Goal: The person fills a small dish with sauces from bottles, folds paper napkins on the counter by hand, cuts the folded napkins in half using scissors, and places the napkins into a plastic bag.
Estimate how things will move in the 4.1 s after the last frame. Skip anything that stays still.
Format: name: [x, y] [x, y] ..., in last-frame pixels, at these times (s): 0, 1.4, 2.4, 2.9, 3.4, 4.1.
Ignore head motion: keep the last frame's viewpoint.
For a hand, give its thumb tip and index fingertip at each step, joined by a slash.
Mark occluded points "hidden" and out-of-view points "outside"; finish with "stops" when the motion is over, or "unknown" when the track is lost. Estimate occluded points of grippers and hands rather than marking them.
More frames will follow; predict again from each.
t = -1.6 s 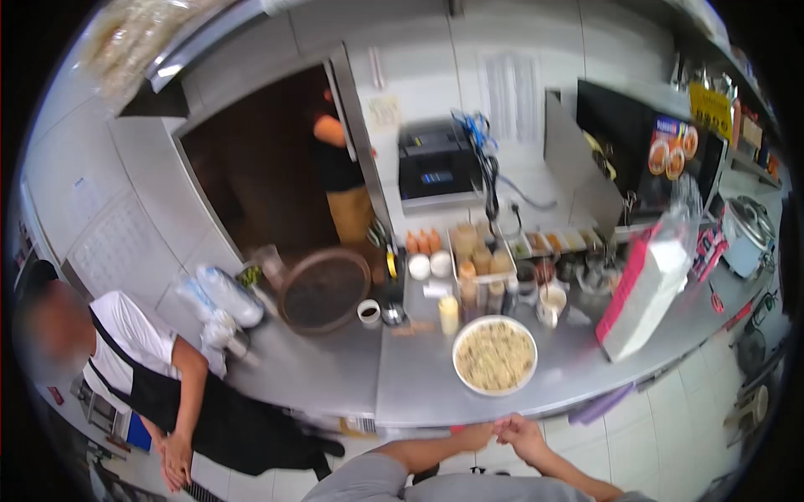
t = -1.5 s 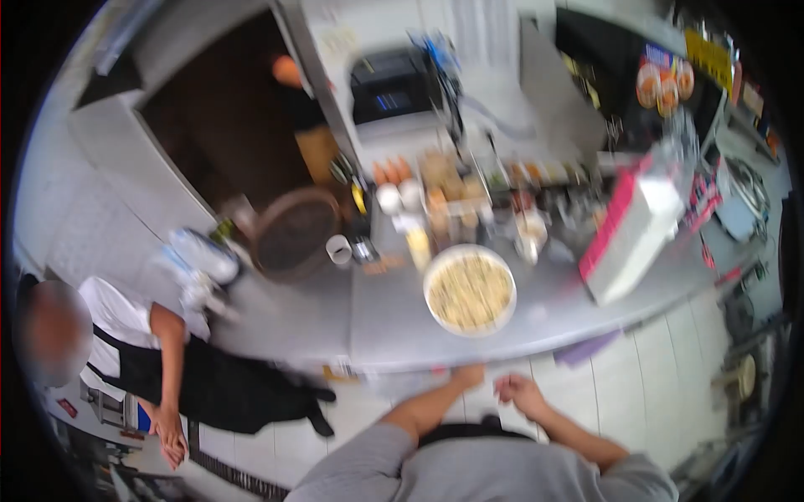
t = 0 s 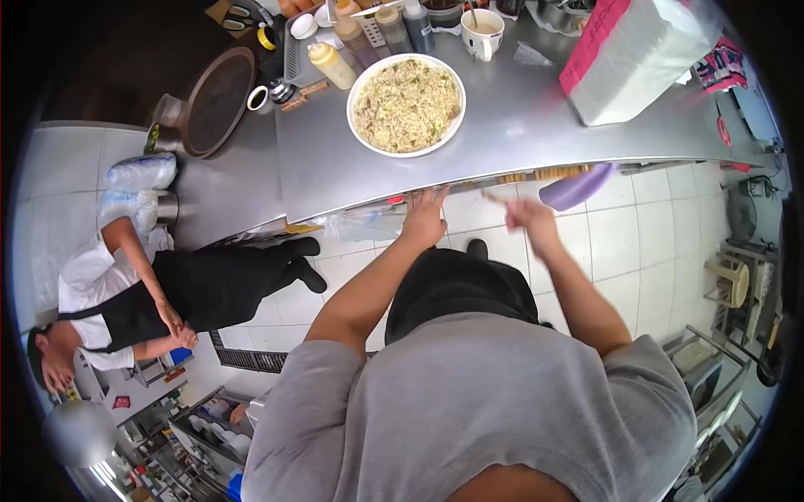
small white sauce dish: [303, 26] [269, 37] [372, 71] [315, 118] [283, 110] [265, 118]
sauce squeeze bottle: [393, 30] [393, 30] [393, 30] [384, 30] [289, 84] [263, 86]
small brown-handled utensil: [498, 201] [434, 64] stops
left hand: [437, 220]/[445, 190] [258, 43]/[265, 40] [387, 88]/[351, 36] [327, 136]/[282, 95] [296, 129]/[246, 90] [280, 132]/[230, 101]
right hand: [509, 204]/[507, 210] outside [377, 73]/[368, 66] [369, 43]/[390, 23] [301, 77]/[287, 75] [269, 78]/[263, 77]

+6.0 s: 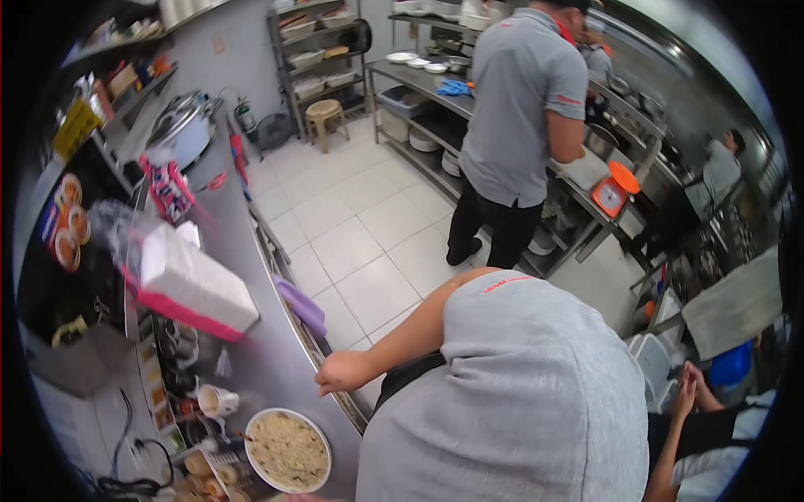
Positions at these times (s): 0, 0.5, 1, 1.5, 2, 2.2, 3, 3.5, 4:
clear plastic scrap: [224, 364] [224, 364] [224, 364] [223, 363] [302, 366] [316, 415] [409, 446] [404, 374] [422, 402]

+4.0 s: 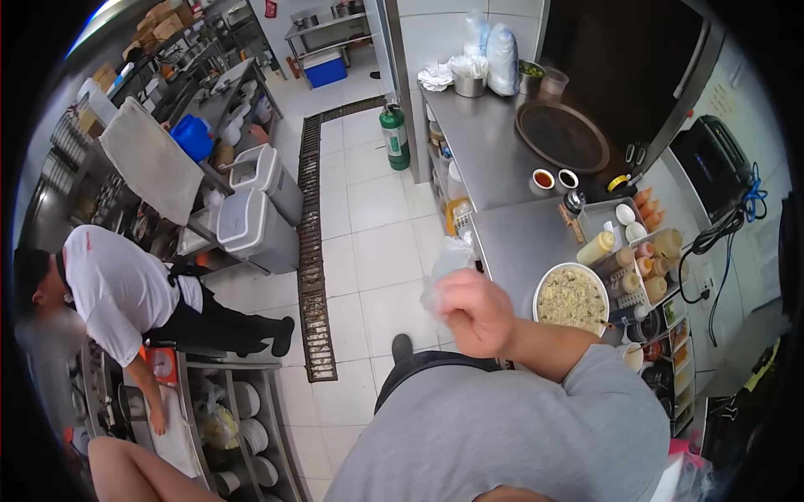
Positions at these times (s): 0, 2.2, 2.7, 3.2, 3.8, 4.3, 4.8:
left hand: [258, 379]/[252, 371] [269, 175]/[268, 181] [338, 136]/[343, 134] [356, 261]/[364, 272] [471, 366]/[465, 378] outside unknown
right hand: [437, 309]/[439, 308] [354, 145]/[356, 146] [330, 237]/[328, 247] [304, 282]/[307, 275] [372, 386]/[364, 383] [363, 467]/[352, 467] outside

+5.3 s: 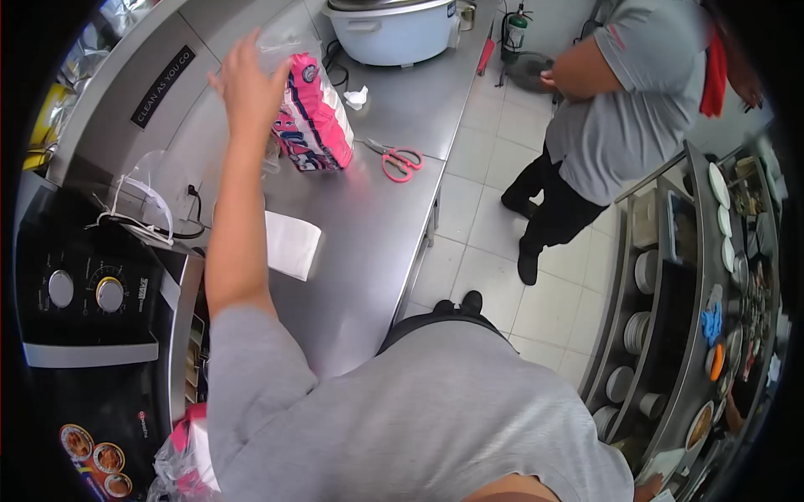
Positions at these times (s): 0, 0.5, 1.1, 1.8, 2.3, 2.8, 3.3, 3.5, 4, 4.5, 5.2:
pink-handled scissors: [396, 161] [380, 158] [337, 147] stops
white paper napkin: hidden hidden hidden [277, 244] [299, 288] [295, 275] [298, 277] [297, 286] [267, 304] [298, 291] [279, 298]
white paper napkin: hidden hidden hidden hidden hidden hidden [323, 259] [320, 258] [305, 260] [328, 264] [312, 257]
left hand: [276, 50]/[259, 37] [330, 348]/[323, 339] [339, 333]/[332, 329] [349, 319]/[342, 317] [317, 265]/[301, 276] [308, 278]/[304, 277] [295, 283]/[305, 275] [296, 293]/[306, 283] [293, 329]/[301, 322] [327, 321]/[323, 321] [285, 275]/[230, 296]
right hand: [515, 374]/[516, 378] [393, 189]/[389, 169] [304, 256]/[289, 252] [292, 250]/[293, 248] [296, 270]/[300, 272] [296, 265]/[302, 271] [298, 266]/[302, 271] [291, 260]/[295, 265] [329, 234]/[325, 245] [274, 244]/[265, 249] [268, 279]/[263, 279]

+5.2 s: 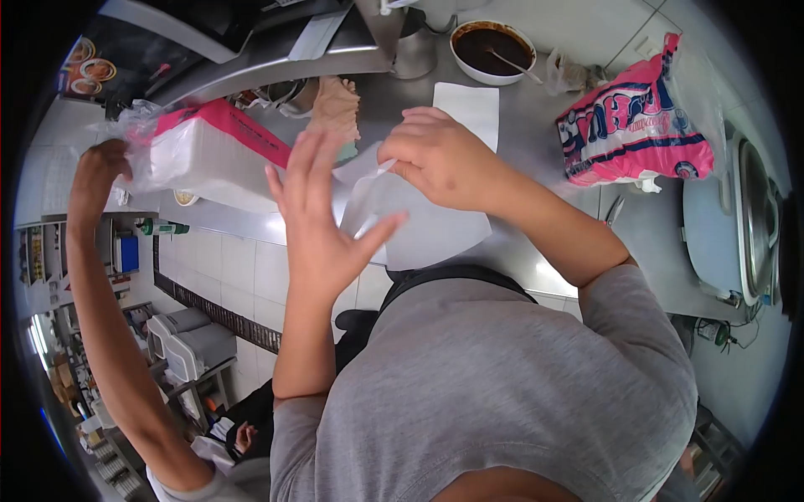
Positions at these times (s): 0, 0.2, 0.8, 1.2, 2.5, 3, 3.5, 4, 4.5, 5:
white paper napkin: [371, 195] [374, 182] [281, 234] [242, 244] [389, 287] [366, 252] [352, 254] [306, 232] [289, 253] [417, 226]
white paper napkin: [437, 228] [431, 231] [438, 214] [411, 207] hidden hidden hidden hidden hidden hidden
left hand: [402, 205]/[342, 138] [348, 179]/[332, 166] [268, 251]/[263, 242] [233, 232]/[232, 232] [306, 192]/[326, 181] [300, 193]/[328, 180] [311, 196]/[313, 174] [292, 213]/[274, 176] [209, 246]/[189, 229] [361, 199]/[356, 189]
right hand: [392, 171]/[391, 161] [412, 181]/[410, 164] [422, 181]/[410, 171] [425, 205]/[424, 198] [350, 200]/[343, 186] [333, 186]/[342, 171] [350, 184]/[356, 165] [350, 198]/[356, 191] [408, 206]/[404, 193] [488, 206]/[489, 190]

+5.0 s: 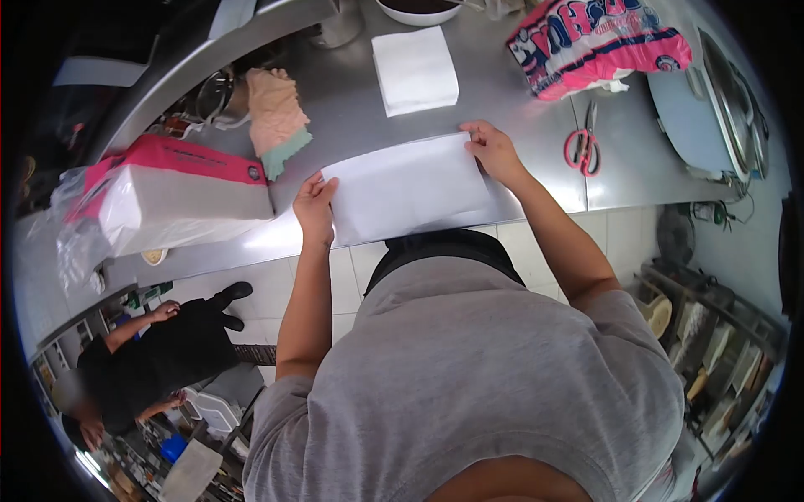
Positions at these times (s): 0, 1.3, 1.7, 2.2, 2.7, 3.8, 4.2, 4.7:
white paper napkin: [404, 188] [424, 193] [424, 193] [424, 193] [424, 193] [424, 193] [424, 193] hidden
white paper napkin: [416, 70] [407, 68] [406, 106] [326, 158] [340, 160] [402, 178] [427, 144] [412, 178]
left hand: [333, 182]/[324, 173] [389, 135]/[379, 111] [379, 68]/[373, 52] [209, 135]/[242, 118] [284, 157]/[291, 139] [387, 148]/[396, 136] [373, 133]/[376, 136] [348, 167]/[344, 171]
right hand: [468, 145]/[463, 129] [410, 70]/[412, 69] [463, 70]/[437, 41] [389, 101]/[396, 101] [398, 107]/[410, 66] [425, 146]/[403, 95] [485, 138]/[478, 135] [470, 161]/[475, 163]

